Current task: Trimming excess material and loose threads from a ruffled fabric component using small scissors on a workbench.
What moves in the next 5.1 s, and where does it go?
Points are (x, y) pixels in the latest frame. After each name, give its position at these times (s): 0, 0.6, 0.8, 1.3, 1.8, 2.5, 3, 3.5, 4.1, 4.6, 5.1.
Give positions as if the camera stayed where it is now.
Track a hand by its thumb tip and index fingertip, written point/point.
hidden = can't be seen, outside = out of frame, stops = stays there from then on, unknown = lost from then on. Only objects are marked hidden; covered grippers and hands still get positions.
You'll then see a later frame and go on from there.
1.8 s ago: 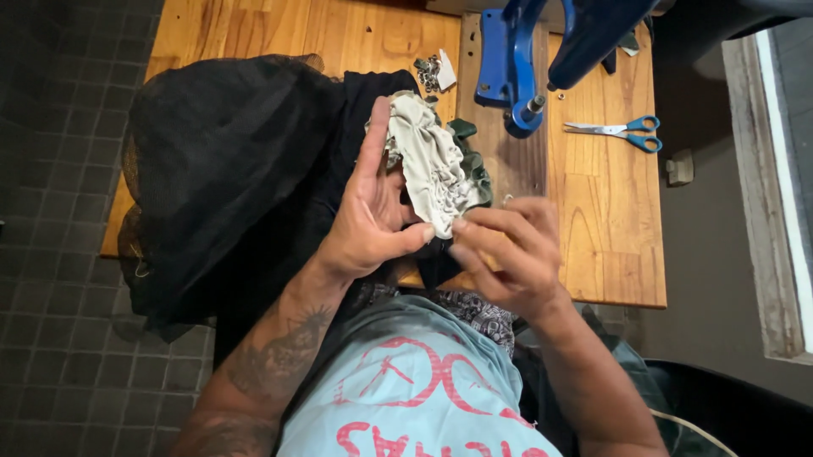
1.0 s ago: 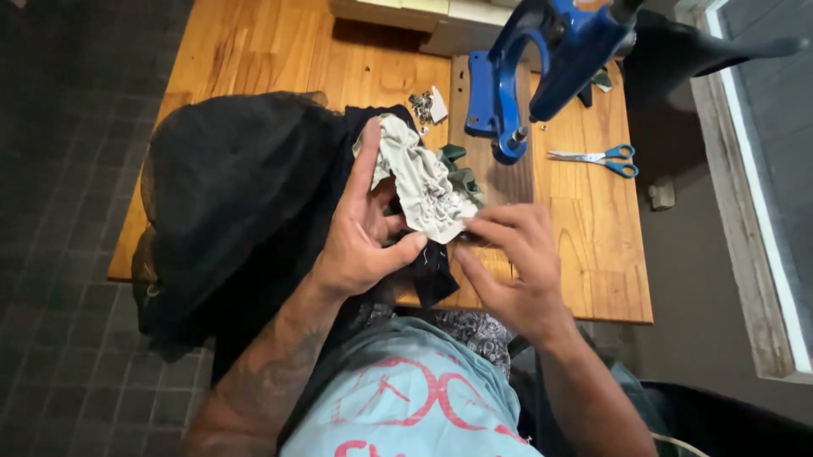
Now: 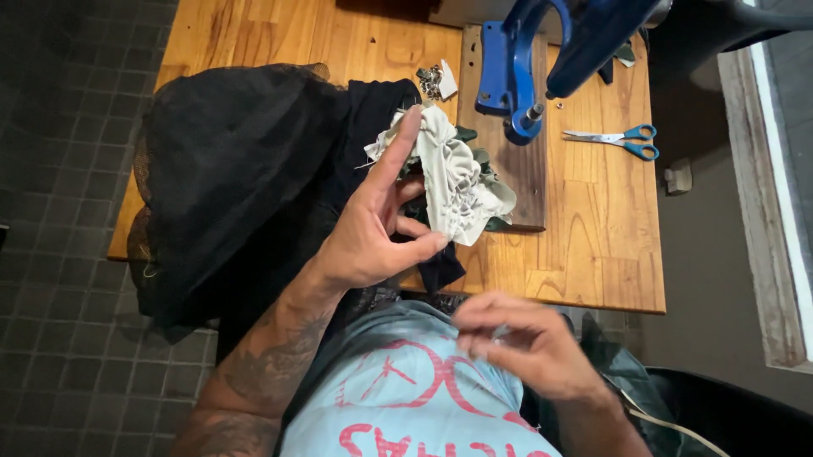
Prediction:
green and white ruffled fabric: (451, 178) (452, 180) (457, 178) (459, 180) (454, 176) (474, 162) (490, 198) (476, 241) (483, 241) (483, 227) (480, 232)
small silver scissors: (499, 334) (502, 236) (480, 255) (482, 255) hidden hidden hidden hidden hidden (625, 221) (586, 248)
left hand: (448, 236)/(413, 115) (452, 239)/(420, 111) (457, 238)/(429, 114) (458, 239)/(431, 116) (451, 230)/(415, 109) (399, 132)/(385, 134) (384, 156)/(357, 121) (495, 167)/(495, 190) (521, 237)/(520, 202) (489, 183)/(476, 152) (485, 171)/(510, 176)
right hand: (470, 352)/(453, 323) (520, 255)/(502, 201) (482, 270)/(487, 224) (497, 257)/(485, 223) (506, 232)/(523, 184) (605, 173)/(602, 172) (714, 230)/(703, 217) (603, 214)/(604, 207) (537, 230)/(546, 219) (589, 219)/(605, 211) (609, 201)/(611, 211)

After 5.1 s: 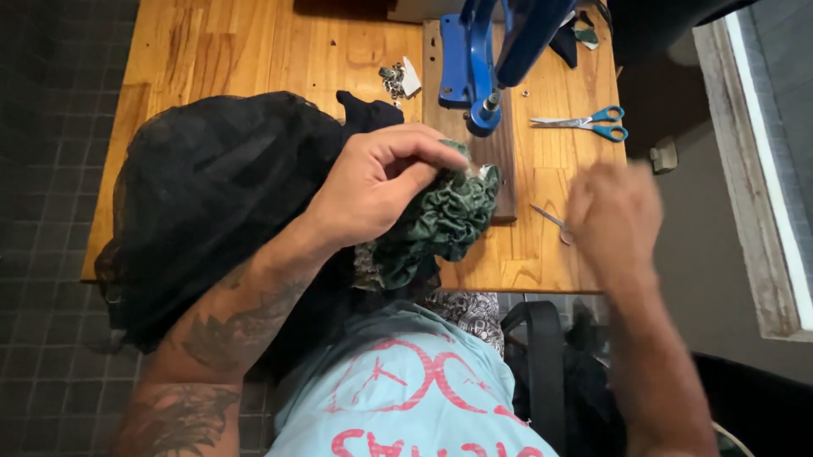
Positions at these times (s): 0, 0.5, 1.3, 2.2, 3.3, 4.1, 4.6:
green and white ruffled fabric: (438, 222) (424, 251) (407, 260) (421, 254) (417, 257) (425, 259) (430, 260)
blue-handled scissors: (584, 123) (580, 153) (607, 254) (539, 273) (534, 256) (546, 257) (544, 259)
left hand: (438, 161)/(462, 164) (444, 248)/(467, 205) (433, 233)/(452, 192) (473, 232)/(502, 199) (478, 238)/(514, 202) (482, 271)/(544, 230) (486, 277)/(555, 229)
right hand: (582, 179)/(585, 189) (603, 161)/(584, 153) (625, 291)/(622, 255) (565, 320)/(533, 272) (577, 288)/(531, 247) (585, 283)/(542, 254) (582, 290)/(526, 251)

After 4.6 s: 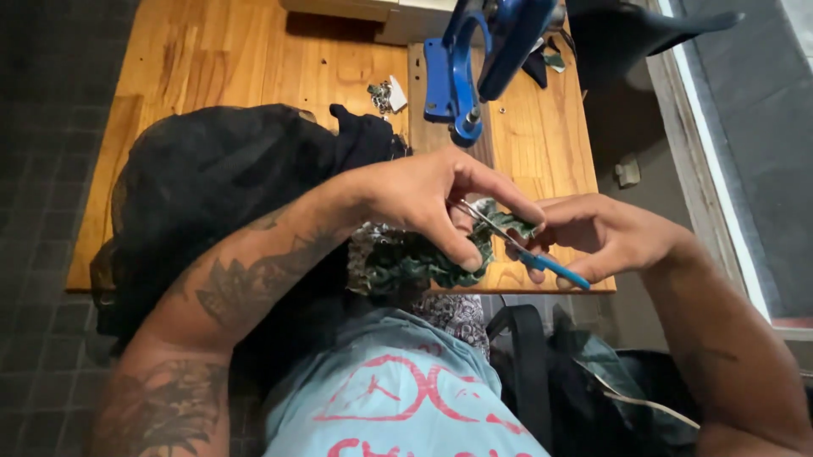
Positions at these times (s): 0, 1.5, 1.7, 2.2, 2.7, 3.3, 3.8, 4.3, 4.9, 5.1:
green and white ruffled fabric: (426, 254) (429, 244) (432, 240) (427, 233) (420, 239) (454, 216) (452, 226) (444, 232) (431, 237) (427, 246)
blue-handled scissors: (527, 254) (546, 169) stops
small green fabric scrap: hidden (463, 151) (463, 162) (432, 146) (402, 119) (372, 92) stops
left hand: (477, 268)/(536, 223) (455, 245)/(480, 128) (459, 256)/(483, 132) (439, 253)/(445, 151) (397, 142)/(405, 93) (448, 234)/(442, 221) (421, 220)/(418, 222) (417, 250)/(417, 244) (396, 296)/(388, 275) (376, 305)/(376, 295)
right hand: (562, 279)/(511, 248) (585, 194)/(563, 195) (489, 253)/(472, 168) (480, 228)/(478, 223) (495, 226)/(491, 220) (496, 225)/(498, 222) (482, 267)/(486, 254) (460, 276)/(472, 255) (444, 293)/(448, 271) (461, 294)/(452, 294)

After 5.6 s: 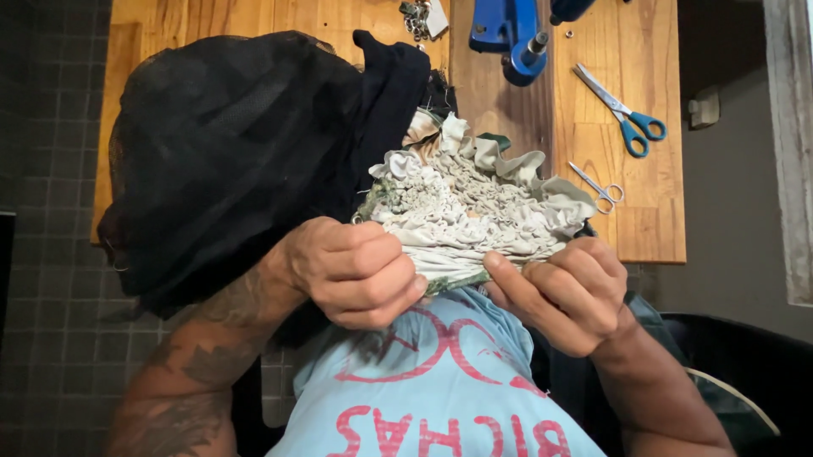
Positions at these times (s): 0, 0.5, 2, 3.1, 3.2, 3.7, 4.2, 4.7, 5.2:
green and white ruffled fabric: (473, 218) (483, 203) (477, 203) (459, 214) (462, 216) (468, 215) (472, 197) (461, 213) (458, 196)
left hand: (420, 287)/(414, 286) (455, 266)/(450, 239) (460, 271)/(454, 252) (459, 234)/(458, 227) (457, 226)/(453, 225) (470, 214)/(466, 227) (469, 215)/(459, 226) (461, 215)/(469, 229) (476, 242)/(458, 222)
right hand: (490, 285)/(491, 259) (503, 257)/(498, 237) (488, 264)/(486, 255) (521, 228)/(509, 239) (520, 229)/(505, 235) (508, 244)/(508, 241) (506, 219)/(497, 231) (501, 237)/(502, 238) (498, 238)/(496, 233)

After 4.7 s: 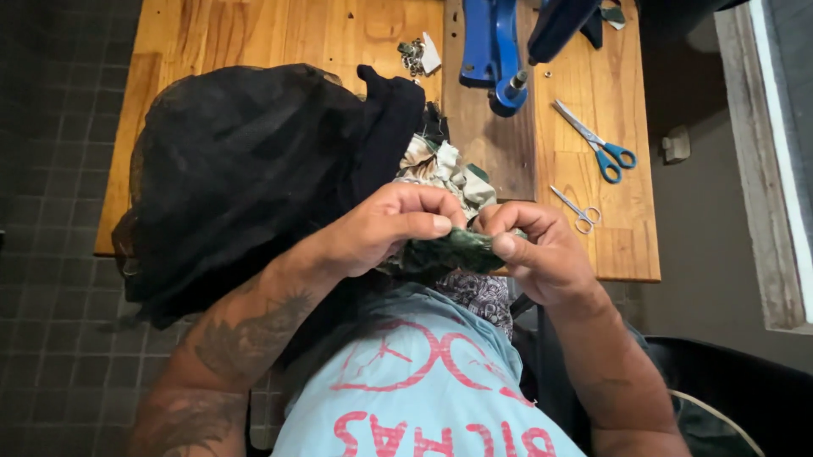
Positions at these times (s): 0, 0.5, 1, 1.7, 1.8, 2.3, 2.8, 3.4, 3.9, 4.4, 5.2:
green and white ruffled fabric: (455, 222) (452, 207) (460, 195) (435, 180) (427, 183) (415, 188) (416, 193) (418, 194) (416, 184) (424, 184) (441, 178)
small metal snap piece: hidden hidden hidden hidden hidden hidden hidden (393, 49) (423, 189) hidden hidden
left hand: (456, 222)/(462, 235) (469, 247)/(453, 230) (434, 221)/(432, 221) (396, 194)/(374, 184) (372, 186)/(360, 179) (388, 221)/(367, 205) (396, 224)/(382, 222) (399, 221)/(376, 207) (409, 217)/(383, 200) (413, 218)/(392, 204) (431, 169)/(409, 174)
right hand: (491, 245)/(492, 248) (488, 245)/(487, 243) (476, 245)/(474, 240) (430, 260)/(414, 241) (451, 241)/(435, 249) (405, 65)/(408, 66) (399, 64)/(413, 68) (395, 54)/(397, 56) (432, 194)/(435, 180) (431, 216)/(440, 202) (416, 220)/(433, 236)

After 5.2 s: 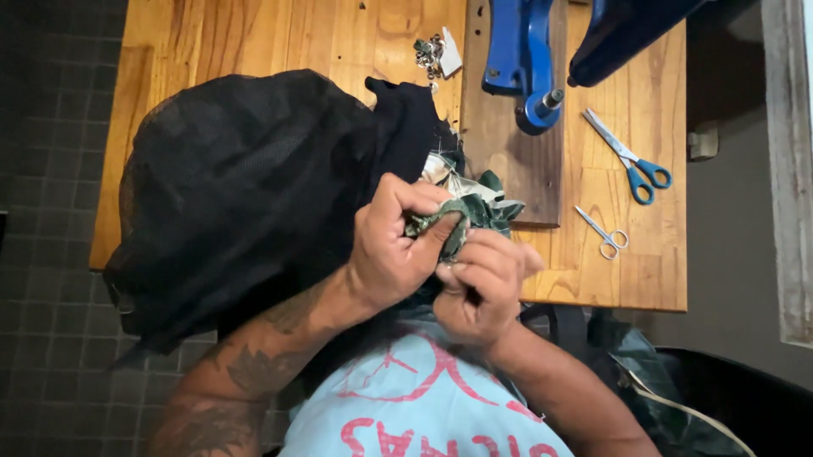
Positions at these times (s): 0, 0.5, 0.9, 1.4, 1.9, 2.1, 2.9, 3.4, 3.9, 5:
green and white ruffled fabric: (464, 213) (459, 235) (462, 237) (448, 246) (450, 246) (451, 249) (460, 243) (475, 255) (472, 255) (479, 255)
left hand: (455, 207)/(429, 210) (440, 213)/(413, 209) (456, 237)/(433, 223) (472, 252)/(446, 234) (471, 254)/(452, 231) (461, 228)/(454, 231) (476, 265)/(466, 237) (456, 332)/(467, 329) (469, 336)/(483, 332) (460, 316)/(469, 305)
right hand: (434, 258)/(451, 271) (523, 206)/(531, 215) (538, 206)/(541, 215) (487, 247)/(488, 249) (487, 233)/(490, 238) (484, 231)/(492, 225) (479, 248)/(494, 247) (508, 308)/(505, 321) (530, 314)/(499, 322) (502, 328)/(499, 311)

